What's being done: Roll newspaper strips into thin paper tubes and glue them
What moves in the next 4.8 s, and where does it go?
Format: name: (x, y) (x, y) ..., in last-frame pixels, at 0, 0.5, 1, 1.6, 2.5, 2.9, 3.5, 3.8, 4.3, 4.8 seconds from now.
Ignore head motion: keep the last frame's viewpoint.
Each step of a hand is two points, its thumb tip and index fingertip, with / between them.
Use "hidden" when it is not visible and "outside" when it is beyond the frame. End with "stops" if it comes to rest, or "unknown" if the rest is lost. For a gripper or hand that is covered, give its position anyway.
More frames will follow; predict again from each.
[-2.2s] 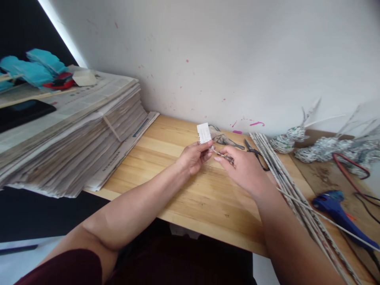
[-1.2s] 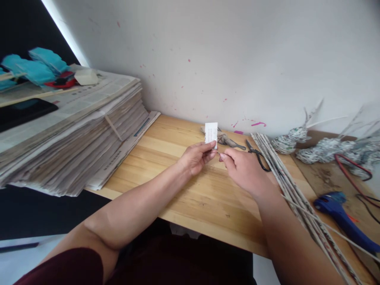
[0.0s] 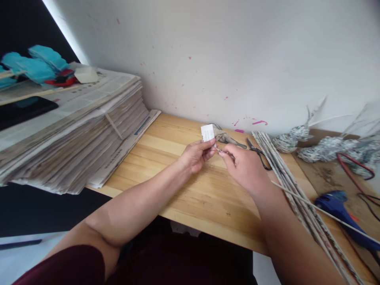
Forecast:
thin rolled newspaper tube: (278, 185) (277, 187) (278, 183) (282, 194) (279, 190) (279, 188) (278, 189) (277, 187) (276, 186) (226, 164)
left hand: (214, 141)/(213, 141) (214, 140)/(214, 140) (214, 140)/(213, 141) (213, 139)/(212, 141) (213, 139)/(213, 140) (213, 138)/(213, 139) (216, 140)/(215, 140) (216, 141)/(216, 140) (212, 136)/(212, 134) (181, 118)/(182, 116)
right hand: (222, 154)/(222, 157) (222, 153)/(222, 156) (223, 151)/(223, 156) (221, 153)/(221, 151) (221, 152)/(223, 155) (221, 152)/(222, 152) (226, 149)/(225, 155) (225, 149)/(225, 152) (224, 150)/(225, 151) (240, 180)/(230, 173)

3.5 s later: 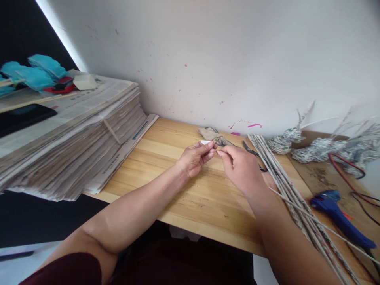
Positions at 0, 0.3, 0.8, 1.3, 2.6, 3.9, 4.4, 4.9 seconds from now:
thin rolled newspaper tube: (272, 190) (271, 187) (270, 187) (222, 166) (231, 224) (236, 226) stops
blue hot glue gun: (335, 211) (335, 211) (335, 211) (335, 211) hidden (281, 191) (281, 192) (282, 196)
left hand: (212, 144)/(211, 143) (212, 144)/(212, 143) (208, 140)/(208, 138) (178, 122)/(179, 121) (230, 170)/(233, 162) (233, 177)/(238, 167) stops
right hand: (221, 152)/(221, 157) (221, 152)/(221, 155) (220, 152)/(221, 154) (236, 182)/(226, 176) unknown

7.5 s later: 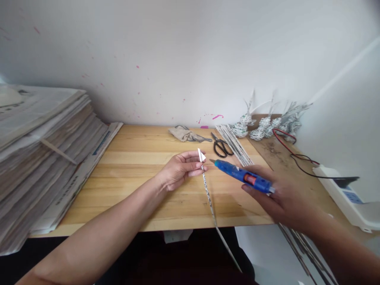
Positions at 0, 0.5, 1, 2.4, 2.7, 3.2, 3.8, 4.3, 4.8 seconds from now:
thin rolled newspaper tube: (211, 208) (211, 209) (209, 204) (202, 189) (201, 188) (200, 188) (202, 189) (202, 189) (209, 187)
blue hot glue gun: (247, 177) (284, 168) (281, 169) (280, 172) stops
left hand: (202, 165)/(204, 154) (202, 165)/(203, 154) (197, 159)/(199, 148) (184, 145)/(184, 135) (183, 145)/(183, 134) (184, 144)/(182, 135) (185, 146)/(183, 136) (183, 144)/(181, 135) (180, 139)/(178, 136)
right hand: (248, 186)/(242, 173) (287, 175)/(290, 160) (280, 171)/(279, 162) (188, 140)/(181, 144) (186, 145)/(178, 140) (186, 149)/(177, 138) (183, 151)/(177, 144) (182, 150)/(180, 146) (184, 154)/(187, 157)

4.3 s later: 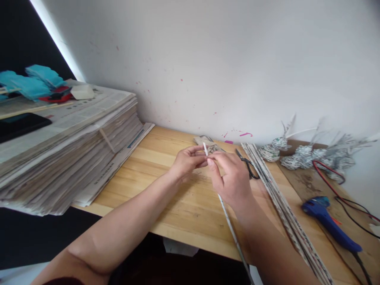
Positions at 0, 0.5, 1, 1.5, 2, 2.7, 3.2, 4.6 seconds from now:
thin rolled newspaper tube: (224, 209) (231, 209) (231, 208) (231, 206) (233, 211) (228, 208) (226, 209) (233, 221)
left hand: (210, 157)/(208, 147) (208, 151)/(206, 148) (204, 149)/(205, 148) (203, 147)/(209, 146) (202, 151)/(207, 147) (210, 151)/(213, 157) (210, 150)/(213, 154) (195, 140)/(196, 142)
right hand: (210, 163)/(208, 158) (209, 166)/(211, 170) (208, 164)/(209, 172) (208, 160)/(205, 168) (214, 163)/(214, 170) (209, 157)/(204, 166) (209, 156)/(207, 164) (228, 207)/(225, 218)

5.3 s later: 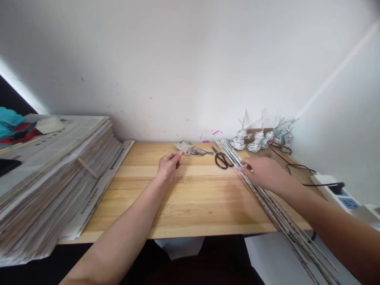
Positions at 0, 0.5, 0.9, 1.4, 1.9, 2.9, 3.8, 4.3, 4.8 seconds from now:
long flat newspaper strip: hidden hidden hidden hidden hidden (173, 189) (178, 230) (175, 250) (175, 244)
left hand: (184, 152)/(182, 155) (178, 149)/(178, 149) (178, 150)/(180, 150) (170, 151)/(171, 146) (115, 172)/(108, 167) (179, 183)/(176, 181) (175, 202)/(174, 205) (167, 249)/(171, 258) (180, 243)/(183, 237)
right hand: (239, 166)/(243, 169) (183, 168)/(187, 175) (195, 171)/(199, 177) (178, 170)/(176, 173) (178, 172)/(176, 175) (178, 166)/(175, 174) (182, 163)/(182, 166) (183, 164)/(182, 164) (181, 166)/(181, 167)

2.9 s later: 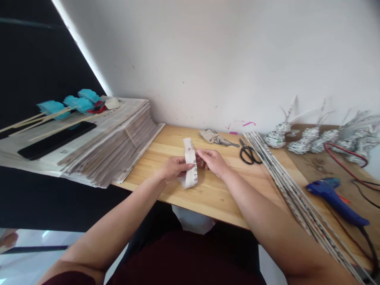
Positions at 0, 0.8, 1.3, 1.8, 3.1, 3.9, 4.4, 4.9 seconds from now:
long flat newspaper strip: (191, 169) (188, 203) (184, 218) (185, 214) hidden hidden (182, 230) (180, 234)
left hand: (196, 164)/(194, 163) (190, 178)/(188, 182) (178, 216)/(181, 225) (190, 216)/(193, 213) unknown
right hand: (198, 149)/(195, 157) (202, 147)/(202, 150) (203, 148)/(203, 149) (201, 150)/(201, 152) (193, 164)/(187, 174) (198, 148)/(194, 158) (193, 179)/(196, 191) (183, 187)/(184, 198)

